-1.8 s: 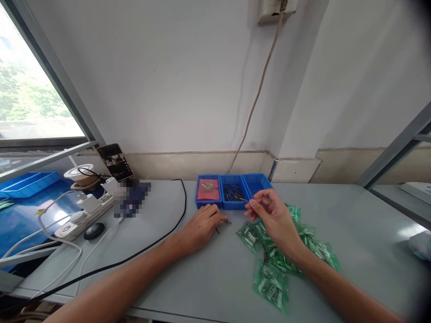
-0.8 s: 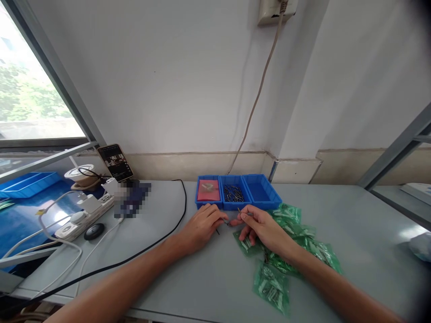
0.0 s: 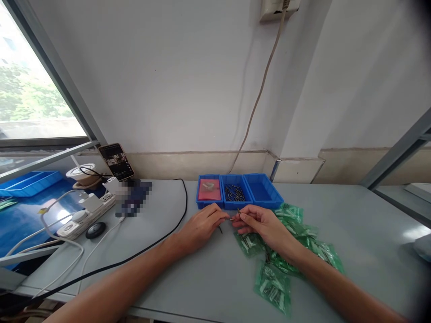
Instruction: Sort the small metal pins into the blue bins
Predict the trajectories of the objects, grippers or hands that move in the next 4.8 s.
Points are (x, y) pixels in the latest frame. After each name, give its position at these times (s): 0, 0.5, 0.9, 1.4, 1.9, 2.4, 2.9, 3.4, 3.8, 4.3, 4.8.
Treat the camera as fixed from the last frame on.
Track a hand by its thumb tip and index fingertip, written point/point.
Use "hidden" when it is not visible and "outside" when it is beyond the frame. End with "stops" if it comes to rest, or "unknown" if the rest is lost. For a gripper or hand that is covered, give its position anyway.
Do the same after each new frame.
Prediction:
bunch of small metal pins: (226, 220) (228, 222) (227, 221) (227, 221) (218, 221) (215, 221) (218, 221) (218, 219) (220, 217) (218, 220) (217, 222)
small metal pin: (238, 214) (237, 216) (236, 216) (237, 214) (243, 206) (247, 202) (249, 201) (240, 214) (244, 206) (244, 203) (239, 212)
small metal pin: (220, 230) (229, 227) (235, 231) stops
left hand: (223, 221)/(230, 217) (224, 224)/(232, 218) (225, 223)/(231, 219) (224, 221)/(230, 219) (220, 215)/(225, 215) (215, 209)/(220, 212) (215, 211)/(220, 215) (216, 212)/(221, 213) (216, 211)/(222, 211) (215, 211)/(220, 214) (214, 213)/(220, 218)
right hand: (238, 213)/(239, 220) (237, 216)/(235, 220) (235, 216)/(234, 219) (236, 214)/(235, 219) (243, 203)/(242, 210) (248, 199)/(246, 206) (249, 199)/(248, 205) (243, 213)/(244, 217) (244, 205)/(242, 211) (246, 205)/(243, 208) (238, 213)/(244, 216)

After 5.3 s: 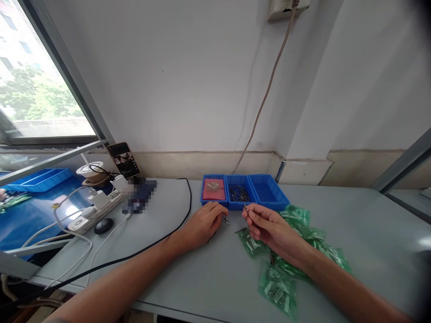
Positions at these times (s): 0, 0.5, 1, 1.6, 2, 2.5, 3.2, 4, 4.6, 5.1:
bunch of small metal pins: (224, 220) (226, 220) (227, 220) (231, 227) (231, 227) (232, 229) (231, 224) (231, 224) (226, 228) (225, 220)
small metal pin: (246, 208) (253, 202) (236, 219) (235, 228) hidden hidden (235, 224) (235, 224) (248, 209) (248, 213)
left hand: (222, 215)/(228, 217) (222, 215)/(228, 219) (222, 216)/(228, 215) (228, 224)/(233, 226) (228, 225)/(234, 228) (229, 227)/(236, 229) (230, 223)/(231, 223) (231, 223)/(228, 225) (229, 222)/(220, 227) (226, 218)/(223, 220)
right hand: (248, 209)/(244, 217) (253, 202)/(253, 204) (239, 220)/(234, 215) (234, 228)/(232, 231) (233, 229)/(237, 237) (233, 234)/(238, 241) (236, 226)/(235, 232) (238, 224)/(235, 228) (248, 208)/(249, 215) (249, 208)/(257, 219)

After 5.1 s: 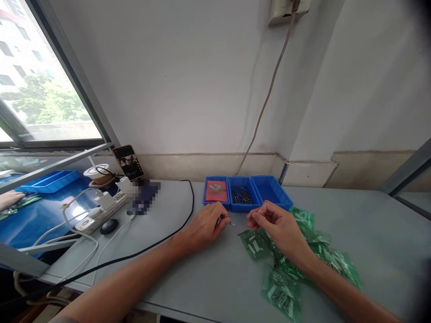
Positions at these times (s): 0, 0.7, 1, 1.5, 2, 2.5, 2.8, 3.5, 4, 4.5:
small metal pin: (250, 215) (257, 204) (257, 204) (257, 202) (247, 216) (255, 201) (247, 203) (239, 229) (249, 222) (254, 214)
left hand: (228, 220)/(225, 223) (230, 223)/(221, 228) (230, 223)/(220, 229) (228, 220)/(223, 224) (228, 221)/(223, 226) (230, 223)/(220, 230) (233, 223)/(224, 228) (236, 229)/(225, 232) (236, 232)/(230, 228) (231, 236)/(222, 226)
right hand: (251, 210)/(260, 221) (254, 204)/(250, 204) (256, 202)/(253, 210) (255, 204)/(252, 205) (246, 216)/(250, 221) (256, 201)/(262, 218) (250, 206)/(246, 205) (238, 229)/(240, 233) (242, 223)/(244, 230) (251, 215)/(263, 225)

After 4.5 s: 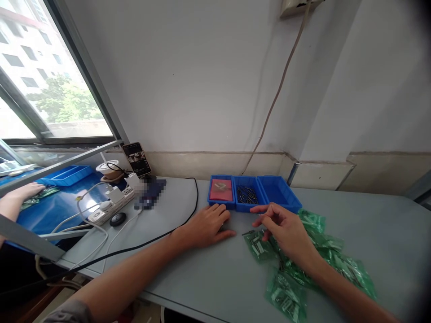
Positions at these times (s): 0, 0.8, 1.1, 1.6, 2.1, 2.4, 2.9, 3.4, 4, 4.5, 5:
small metal pin: (259, 214) (259, 204) (258, 206) (259, 205) (255, 205) (256, 207) (257, 205) (255, 205) (254, 210) (254, 205) (260, 204)
right hand: (257, 215)/(269, 226) (259, 205)/(258, 207) (258, 205)/(256, 209) (261, 203)/(255, 208) (256, 207)/(254, 212) (256, 207)/(259, 211) (255, 208)/(260, 214) (256, 208)/(253, 208) (253, 212)/(257, 214) (257, 208)/(253, 208) (258, 205)/(260, 209)

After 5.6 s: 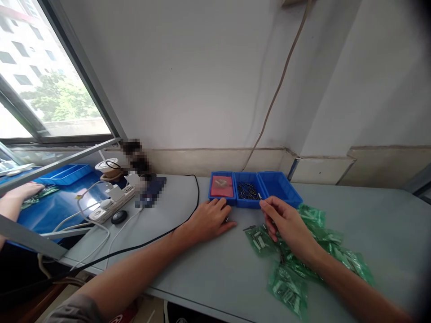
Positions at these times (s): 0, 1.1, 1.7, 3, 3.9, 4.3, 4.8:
bunch of small metal pins: (228, 219) (232, 219) (232, 222) (239, 226) (233, 224) stops
small metal pin: (260, 197) (244, 224) hidden (257, 205) (249, 211) (253, 207) (254, 202)
left hand: (236, 224)/(226, 215) (234, 221)/(232, 220) (236, 225)/(235, 225) (241, 229)/(254, 229) (240, 230)/(237, 228) stops
right hand: (259, 199)/(266, 213) (250, 225)/(252, 231) (246, 227)/(245, 230) (263, 204)/(265, 213) (253, 211)/(261, 218) (257, 204)/(254, 206) (257, 204)/(249, 201)

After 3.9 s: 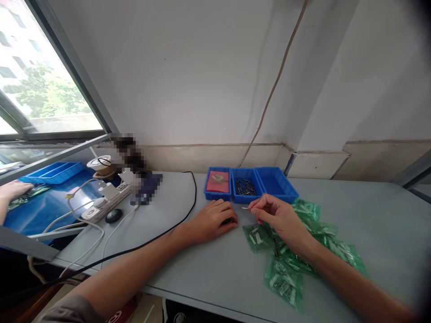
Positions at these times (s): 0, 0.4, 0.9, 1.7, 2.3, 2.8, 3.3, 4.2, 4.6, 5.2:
small metal pin: (246, 207) (249, 203) (251, 198) (249, 204) (248, 204) (257, 194) (263, 194) (258, 198) (244, 210) (238, 221)
left hand: (237, 226)/(234, 224) (238, 226)/(233, 224) (237, 225)/(233, 223) (236, 225)/(232, 223) (237, 225)/(232, 223) (236, 225)/(233, 223) (237, 226)/(233, 223) (235, 223)/(229, 219) (227, 227)/(229, 218) (234, 222)/(235, 222)
right hand: (249, 207)/(258, 213) (253, 200)/(250, 202) (253, 200)/(246, 197) (250, 204)/(249, 206) (249, 206)/(249, 206) (258, 197)/(260, 196) (264, 191)/(266, 207) (256, 192)/(262, 208) (245, 212)/(243, 212) (243, 223)/(240, 225)

